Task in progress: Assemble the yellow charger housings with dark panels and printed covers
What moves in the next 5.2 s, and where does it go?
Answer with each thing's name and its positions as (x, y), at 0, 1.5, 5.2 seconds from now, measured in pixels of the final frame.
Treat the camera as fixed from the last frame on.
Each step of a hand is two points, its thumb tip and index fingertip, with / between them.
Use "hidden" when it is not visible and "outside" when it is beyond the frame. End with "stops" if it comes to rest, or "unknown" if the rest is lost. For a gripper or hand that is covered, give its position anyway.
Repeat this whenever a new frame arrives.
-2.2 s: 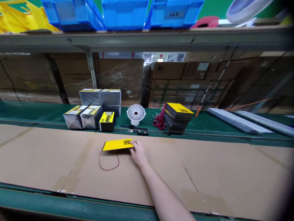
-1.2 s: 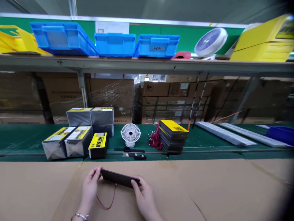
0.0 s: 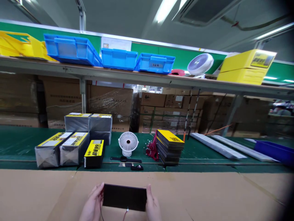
dark panel with yellow QR-code face and red wire: (124, 198) (121, 198) (129, 174)
left hand: (105, 185)/(105, 183) (102, 184)/(99, 183) outside

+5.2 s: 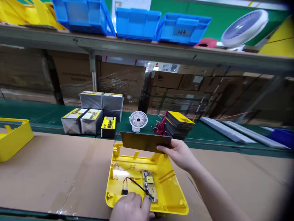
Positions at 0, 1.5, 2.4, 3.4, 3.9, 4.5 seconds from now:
dark panel with yellow QR-code face and red wire: (145, 142) (131, 155) (135, 159) (136, 158) (141, 155) (142, 161)
yellow charger housing with circuit board: (146, 181) (150, 191) (146, 194) (147, 191) (141, 170) (142, 170)
left hand: (148, 210)/(143, 206) (132, 172)/(131, 161) (129, 154)/(129, 154) (115, 152)/(119, 151) (107, 168)/(125, 159) (129, 143)/(127, 142)
right hand: (157, 147)/(155, 144) (140, 151)/(140, 151) (126, 151)/(122, 151) (151, 155)/(147, 147) (170, 176)/(163, 171) (154, 148)/(151, 142)

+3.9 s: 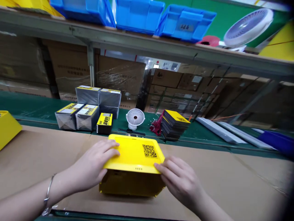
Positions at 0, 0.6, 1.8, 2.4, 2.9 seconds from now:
dark panel with yellow QR-code face and red wire: (134, 152) (136, 158) (134, 159) (136, 158) (136, 157)
left hand: (99, 165)/(118, 156) (124, 140)/(122, 138) (122, 140)/(121, 137) (124, 137)/(123, 139) (123, 137)/(122, 139)
right hand: (162, 173)/(155, 168) (148, 145)/(146, 139) (152, 144)/(148, 141) (150, 141)/(148, 141) (149, 141)/(147, 142)

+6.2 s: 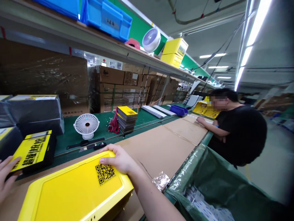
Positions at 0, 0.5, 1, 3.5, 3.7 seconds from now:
dark panel with yellow QR-code face and red wire: (80, 192) (85, 188) (89, 181) (64, 214) hidden
yellow charger housing with circuit board: (83, 198) (83, 209) (90, 199) outside outside
yellow and black printed cover with window: hidden hidden outside (87, 220) (85, 198)
right hand: (100, 162)/(100, 154) (99, 161)/(99, 154) (99, 154)/(99, 151) (104, 220)/(97, 201) (116, 184)/(116, 155)

